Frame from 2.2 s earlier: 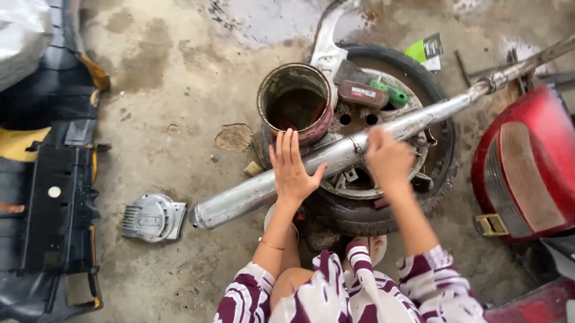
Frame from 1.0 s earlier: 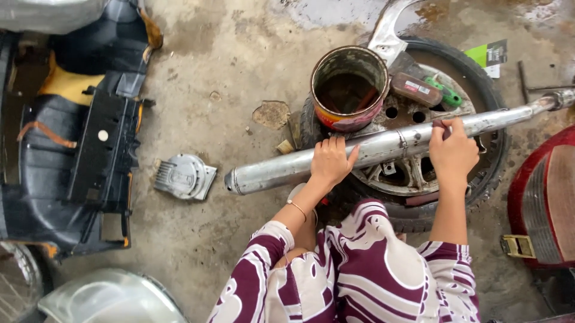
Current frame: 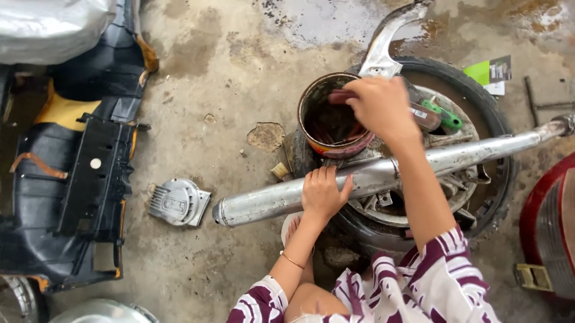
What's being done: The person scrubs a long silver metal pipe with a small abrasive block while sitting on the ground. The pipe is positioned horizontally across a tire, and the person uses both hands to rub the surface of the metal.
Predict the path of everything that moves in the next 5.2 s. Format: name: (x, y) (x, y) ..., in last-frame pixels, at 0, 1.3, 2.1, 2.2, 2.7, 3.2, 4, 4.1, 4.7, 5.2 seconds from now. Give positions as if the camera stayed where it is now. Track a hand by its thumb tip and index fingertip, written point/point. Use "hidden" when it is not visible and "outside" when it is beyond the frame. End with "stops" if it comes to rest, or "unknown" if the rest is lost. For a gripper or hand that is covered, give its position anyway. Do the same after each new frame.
small maroon abrasive block: (341, 96) (414, 137) (397, 174) (415, 165) (434, 157) (447, 162) (444, 165) stops
left hand: (353, 178)/(334, 170) (355, 178)/(335, 170) (354, 176)/(335, 168) (354, 176)/(335, 168) (352, 176)/(335, 167) (399, 202)/(390, 167) (351, 214)/(338, 184) (343, 215)/(330, 186) (338, 222)/(328, 192) (361, 228)/(367, 194)
right hand: (348, 102)/(346, 92) (413, 149)/(420, 130) (393, 178)/(395, 174) (409, 168)/(413, 161) (431, 155)/(435, 150) (446, 153)/(449, 149) (443, 162)/(446, 155) (442, 162)/(445, 156) stops

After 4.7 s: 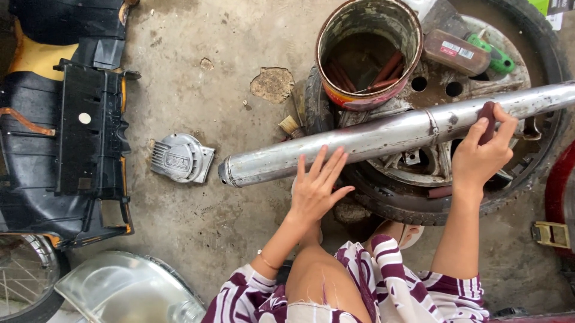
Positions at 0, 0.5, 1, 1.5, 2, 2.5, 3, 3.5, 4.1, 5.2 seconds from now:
long silver exhaust pipe: (431, 125) (431, 125) (431, 124) (431, 125) (431, 126) (431, 126) (432, 124) (418, 125) (431, 123) (430, 123)
small maroon abrasive block: (486, 121) (487, 122) (391, 144) (387, 151) (340, 157) (370, 142) (389, 142) (410, 132) (382, 149) (385, 147)
left hand: (356, 186)/(347, 154) (380, 191)/(392, 156) (337, 172)/(334, 147) (332, 136)/(328, 129) stops
right hand: (487, 121)/(490, 112) (487, 122)/(492, 114) (388, 151)/(393, 137) (387, 159)/(398, 147) (346, 167)/(343, 155) (370, 149)/(367, 139) (393, 145)/(394, 136) (416, 129)/(414, 123) (388, 145)/(382, 145) (390, 143)/(384, 144)

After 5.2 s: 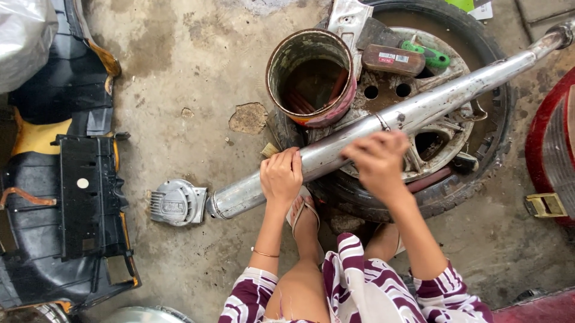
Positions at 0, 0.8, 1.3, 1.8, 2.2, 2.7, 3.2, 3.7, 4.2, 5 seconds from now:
small maroon abrasive block: (346, 154) (379, 140) (349, 152) (342, 153) (350, 146) (366, 141) (323, 163) (359, 145) (369, 140) (346, 151)
right hand: (350, 150)/(345, 152) (387, 137)/(381, 135) (358, 145)/(349, 148) (354, 146)/(345, 149) (360, 138)/(351, 143) (376, 135)/(367, 137) (332, 157)/(322, 161) (368, 138)/(358, 141) (377, 136)/(369, 137) (351, 148)/(345, 149)

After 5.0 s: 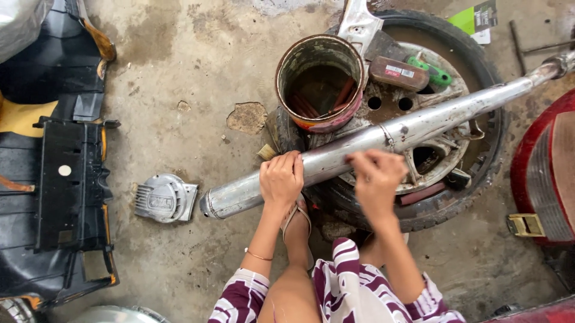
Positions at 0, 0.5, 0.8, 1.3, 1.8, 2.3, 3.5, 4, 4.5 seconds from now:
small maroon abrasive block: (349, 159) (380, 142) (364, 149) (367, 147) (339, 160) (318, 172) (379, 149) (338, 165) (362, 156)
right hand: (355, 156)/(349, 157) (388, 145)/(386, 141) (369, 148)/(368, 148) (373, 146)/(370, 144) (345, 158)/(340, 159) (326, 171)/(321, 168) (379, 151)/(383, 151) (339, 170)/(343, 169) (363, 158)/(366, 157)

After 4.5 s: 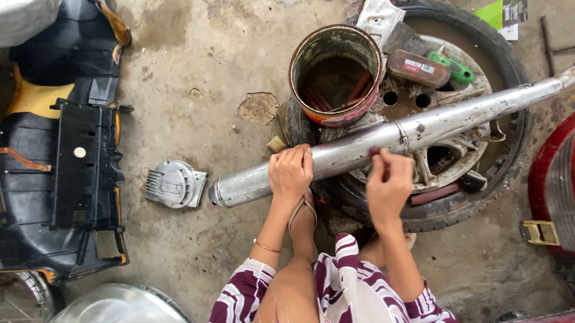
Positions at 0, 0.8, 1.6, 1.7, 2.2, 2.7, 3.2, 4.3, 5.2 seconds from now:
long silver exhaust pipe: (402, 134) (399, 130) (420, 135) (408, 134) (404, 135) (401, 137) (402, 134) stops
small maroon abrasive block: (375, 153) (372, 149) (369, 139) (376, 133) (391, 143) (392, 144) (391, 149) (390, 151) (396, 146)
left hand: (309, 150)/(308, 147) (309, 150)/(309, 147) (367, 145)/(366, 133) (372, 141)/(370, 132) (383, 145)/(384, 140) (382, 145)/(383, 141) (381, 151)/(384, 146) (379, 152)/(383, 149) (385, 147)/(389, 145)
right hand: (376, 155)/(379, 154) (377, 147)/(370, 147) (418, 127)/(431, 115) (436, 102)/(451, 94) (444, 95)/(445, 101) (442, 98)/(442, 102) (443, 96)/(443, 101) (449, 96)/(447, 103) (449, 95)/(447, 101)

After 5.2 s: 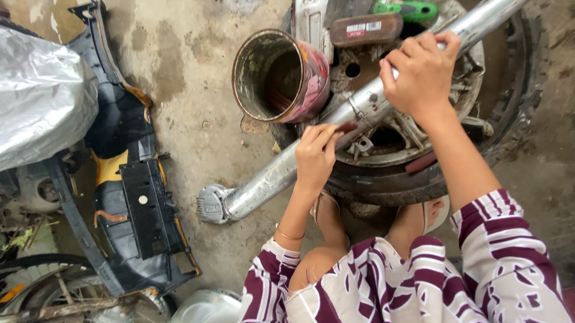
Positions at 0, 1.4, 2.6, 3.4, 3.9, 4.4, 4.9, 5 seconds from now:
small maroon abrasive block: (347, 127) (341, 126) (343, 129) (332, 144) (333, 138) (340, 124) (337, 131) (335, 134)
left hand: (337, 131)/(338, 129) (331, 134)/(332, 130) (333, 136)/(335, 132) (323, 149)/(323, 144) (323, 143)/(323, 139) (333, 128)/(330, 124) (328, 137)/(329, 132) (326, 139)/(326, 136)

